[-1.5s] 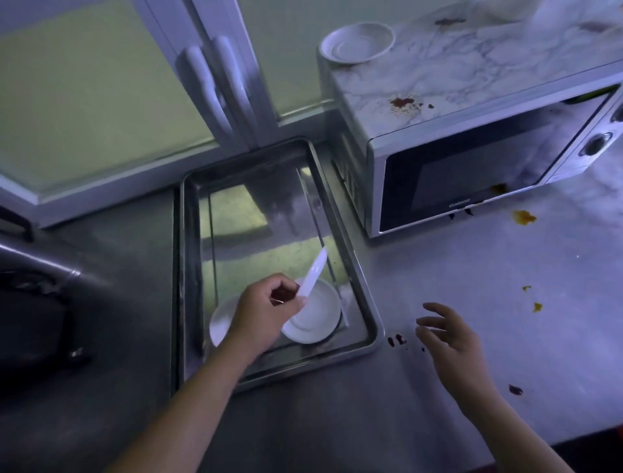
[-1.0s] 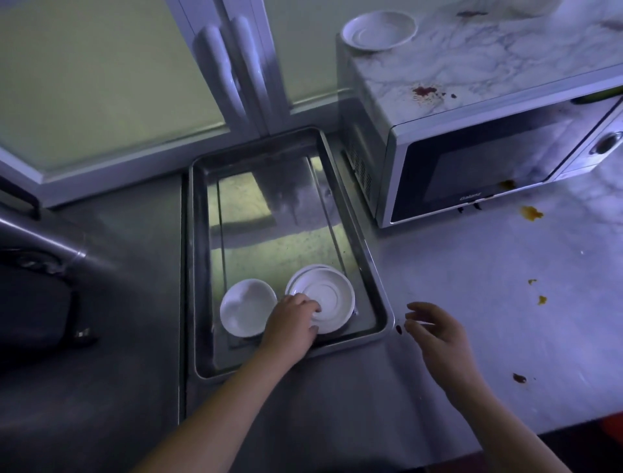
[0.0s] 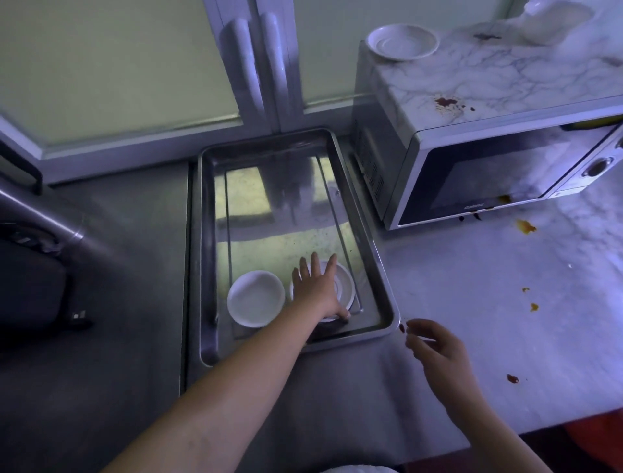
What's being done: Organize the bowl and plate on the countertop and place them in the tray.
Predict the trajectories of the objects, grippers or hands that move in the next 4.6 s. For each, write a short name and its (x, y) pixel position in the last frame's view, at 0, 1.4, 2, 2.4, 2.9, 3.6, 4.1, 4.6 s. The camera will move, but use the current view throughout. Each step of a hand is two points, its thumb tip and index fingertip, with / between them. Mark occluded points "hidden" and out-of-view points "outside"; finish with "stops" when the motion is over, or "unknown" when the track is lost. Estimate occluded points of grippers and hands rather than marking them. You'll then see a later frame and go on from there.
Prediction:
small white saucer: (402, 42) (402, 42) (403, 58) (365, 171) (271, 302) (323, 288) stops
small white bowl: (555, 19) (555, 19) (552, 24) (511, 43) (414, 281) (438, 398) (355, 405) (253, 293)
left hand: (350, 317)/(332, 252) (409, 50)/(400, 61) (372, 64)/(372, 64) (336, 206)/(335, 203) (244, 319)/(235, 313) (290, 267)/(304, 266) (271, 278)/(274, 265) (180, 391)/(178, 385)
right hand: (408, 339)/(404, 327) (616, 104)/(622, 91) (587, 24)/(580, 12) (547, 58)/(543, 37) (445, 286)/(435, 269) (466, 422)/(475, 398) (389, 419)/(386, 403) (280, 298)/(276, 288)

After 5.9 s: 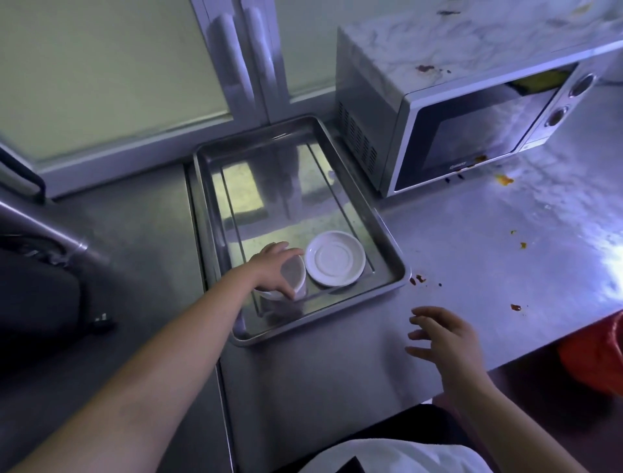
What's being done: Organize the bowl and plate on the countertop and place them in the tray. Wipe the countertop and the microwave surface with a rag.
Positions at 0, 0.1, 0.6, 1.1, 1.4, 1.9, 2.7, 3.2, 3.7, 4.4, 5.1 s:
yellow rag with black trim: outside outside outside outside outside outside outside outside outside outside (620, 184)
left hand: (294, 299)/(300, 251) (297, 295)/(298, 248) (300, 289)/(296, 249) (402, 265)/(372, 229) outside/(598, 292) outside outside outside outside (614, 262)/(570, 257) (583, 267)/(546, 264)
right hand: (419, 319)/(411, 313) (417, 317)/(408, 311) (452, 318)/(443, 312) (544, 320)/(535, 312) outside outside outside outside outside outside outside/(620, 174)

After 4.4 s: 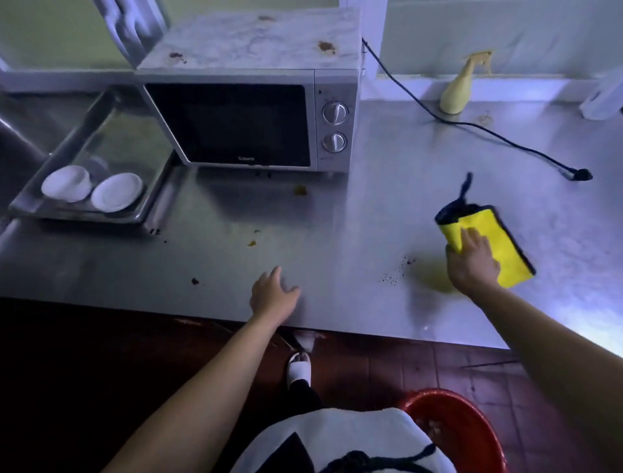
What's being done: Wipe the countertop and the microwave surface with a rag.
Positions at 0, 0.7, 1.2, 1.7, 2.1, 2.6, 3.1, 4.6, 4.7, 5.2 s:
yellow rag with black trim: (487, 244) (441, 243) (392, 322) (452, 260) (389, 281) (341, 206) (312, 194) (222, 296) (221, 301) (259, 296)
left hand: (297, 285)/(276, 268) (286, 282)/(263, 267) (288, 281)/(264, 265) (287, 281)/(264, 265) (287, 282)/(264, 266) (190, 264)/(195, 253) (125, 273)/(110, 266) (128, 274)/(113, 266) (127, 273)/(113, 264) (132, 273)/(116, 265)
right hand: (449, 249)/(459, 232) (407, 249)/(408, 226) (371, 339)/(368, 309) (446, 245)/(427, 248) (352, 286)/(356, 262) (299, 201)/(310, 198) (270, 201)/(280, 183) (182, 323)/(175, 289) (183, 327)/(171, 296) (253, 264)/(233, 273)

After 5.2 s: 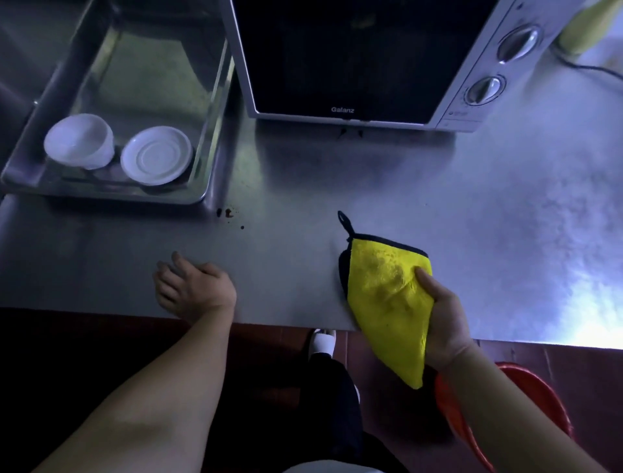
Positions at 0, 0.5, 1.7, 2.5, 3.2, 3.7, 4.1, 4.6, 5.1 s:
yellow rag with black trim: (388, 300) (381, 271) (385, 294) (453, 270) (427, 186) (361, 147) (320, 178) (339, 208) (240, 196)
right hand: (413, 270)/(376, 280) (383, 316)/(353, 280) (335, 349)/(369, 285) (515, 254)/(468, 232) (407, 198)/(410, 182) (323, 140)/(334, 131) (301, 207)/(301, 177) (336, 192)/(327, 194) (216, 236)/(212, 210)

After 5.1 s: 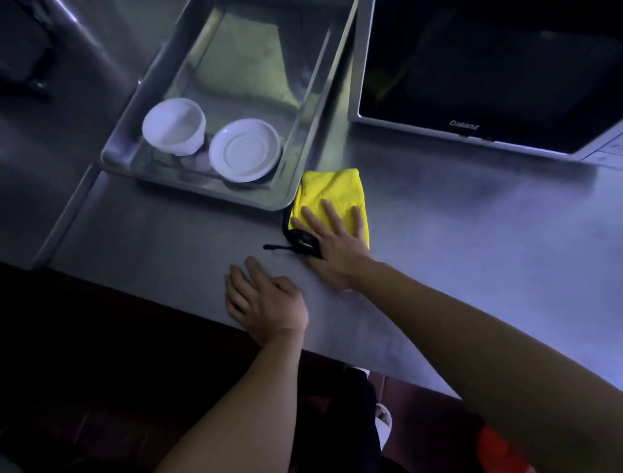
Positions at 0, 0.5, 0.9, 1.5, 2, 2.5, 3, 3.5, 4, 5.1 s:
yellow rag with black trim: (328, 210) (379, 296) (341, 239) (345, 312) (531, 438) outside outside (579, 258) (501, 143) (477, 257)
left hand: (275, 284)/(255, 267) (277, 284)/(253, 266) (273, 284)/(253, 266) (247, 294)/(243, 278) (354, 417)/(360, 386) outside/(616, 461) (365, 278)/(372, 284) (345, 232)/(341, 210) (345, 233)/(341, 203) (346, 229)/(342, 203)
right hand: (298, 251)/(294, 218) (374, 347)/(363, 300) (300, 250)/(308, 214) (316, 367)/(300, 306) outside/(496, 409) outside outside (610, 242)/(602, 231) (492, 130)/(541, 133) (512, 229)/(487, 231)

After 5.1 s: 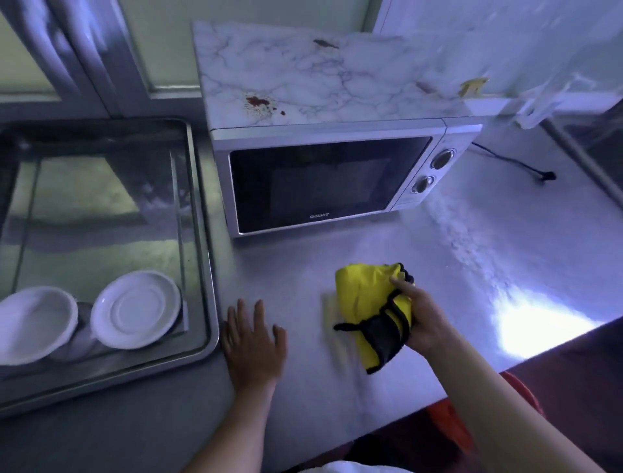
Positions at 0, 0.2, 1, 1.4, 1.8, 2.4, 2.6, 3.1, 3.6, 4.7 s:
yellow rag with black trim: (375, 310) (429, 308) (518, 212) (507, 210) (560, 243) (523, 248) (510, 247) (487, 273) (621, 240) (446, 279)
left hand: (274, 332)/(258, 309) (276, 332)/(260, 311) (260, 215)/(244, 206) (346, 208)/(345, 195) (547, 232)/(557, 194) (511, 226)/(517, 214) (531, 224)/(530, 207) (480, 261)/(429, 243) (578, 223)/(540, 171) (477, 136)/(424, 163)
right hand: (385, 285)/(370, 287) (430, 301)/(427, 287) (541, 195)/(513, 190) (518, 177)/(495, 189) (573, 190)/(546, 205) (540, 221)/(541, 211) (529, 256)/(511, 238) (506, 243)/(509, 231) outside (499, 163)/(415, 223)

